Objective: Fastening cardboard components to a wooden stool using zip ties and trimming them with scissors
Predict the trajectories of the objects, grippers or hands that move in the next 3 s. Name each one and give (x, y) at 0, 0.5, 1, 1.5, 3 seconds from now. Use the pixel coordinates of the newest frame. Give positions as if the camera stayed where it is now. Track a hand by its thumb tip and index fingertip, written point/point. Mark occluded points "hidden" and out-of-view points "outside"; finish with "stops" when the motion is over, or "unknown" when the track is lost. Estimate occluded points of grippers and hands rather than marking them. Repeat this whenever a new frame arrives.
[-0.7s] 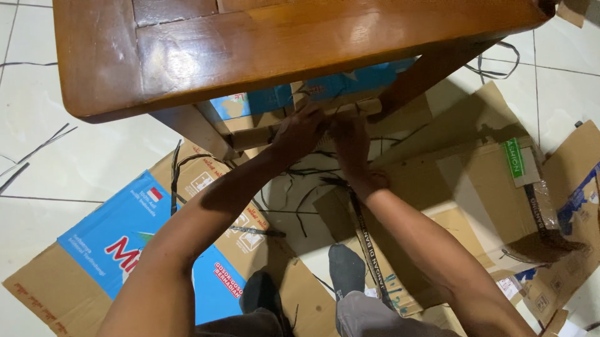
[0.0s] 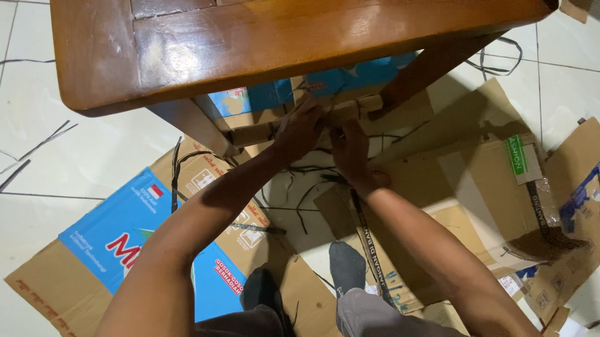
black plastic tie strip: (328, 112) (327, 120) (329, 125) (330, 131) (322, 159)
left hand: (328, 112)/(321, 115) (334, 130)/(325, 135) (326, 122)/(321, 113) (326, 111)/(323, 115) (313, 140)/(315, 146)
right hand: (335, 123)/(336, 125) (330, 123)/(327, 123) (334, 130)/(331, 131) (337, 139)/(332, 139) (336, 179)/(326, 171)

